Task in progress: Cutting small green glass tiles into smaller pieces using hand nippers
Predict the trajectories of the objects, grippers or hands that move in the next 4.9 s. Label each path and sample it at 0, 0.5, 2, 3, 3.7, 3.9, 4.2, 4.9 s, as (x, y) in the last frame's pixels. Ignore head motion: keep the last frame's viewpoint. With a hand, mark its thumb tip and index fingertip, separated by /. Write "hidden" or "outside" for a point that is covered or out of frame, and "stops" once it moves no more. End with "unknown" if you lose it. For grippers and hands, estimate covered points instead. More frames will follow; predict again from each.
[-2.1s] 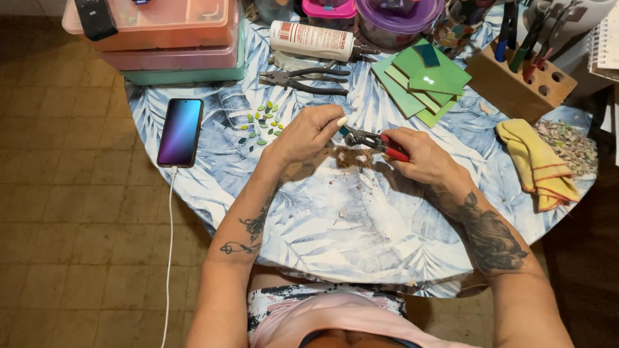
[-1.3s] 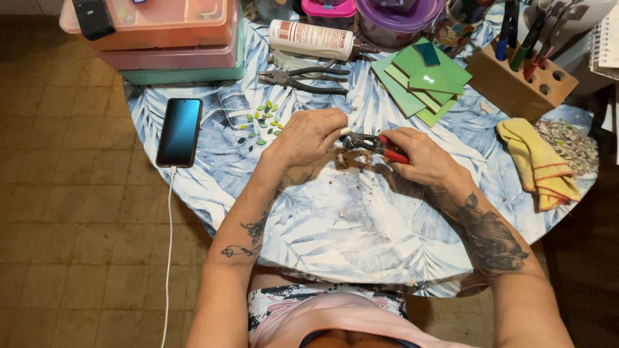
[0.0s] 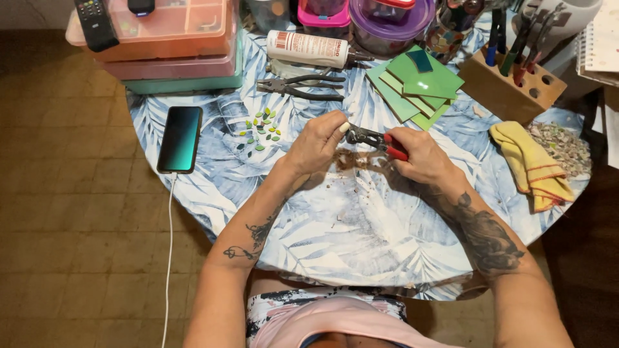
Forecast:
right hand: (396, 159)/(387, 141) (392, 161)/(380, 134) (395, 159)/(386, 142) (391, 161)/(382, 138) (389, 159)/(378, 132) (389, 158)/(379, 135) (397, 159)/(384, 145) (390, 159)/(380, 133)

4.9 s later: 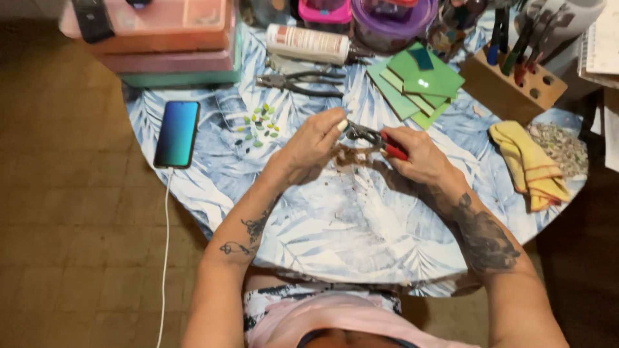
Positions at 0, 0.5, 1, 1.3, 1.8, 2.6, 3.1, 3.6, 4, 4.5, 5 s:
red-handled tile nippers: (375, 138) (375, 137) (377, 138) (375, 137) (376, 139) (379, 139) (379, 135) (377, 137) (384, 130) (375, 140) (374, 140)

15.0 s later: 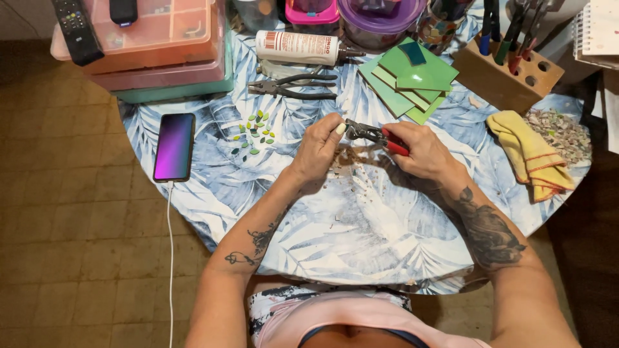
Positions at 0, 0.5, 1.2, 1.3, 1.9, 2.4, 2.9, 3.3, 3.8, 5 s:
left hand: (340, 126)/(342, 135) (342, 127)/(342, 136) (342, 127)/(341, 137) (342, 126)/(341, 137) (342, 127)/(341, 137) (341, 126)/(340, 137) (343, 128)/(342, 136) (335, 120)/(337, 133) (337, 122)/(337, 132) (332, 118)/(331, 129)

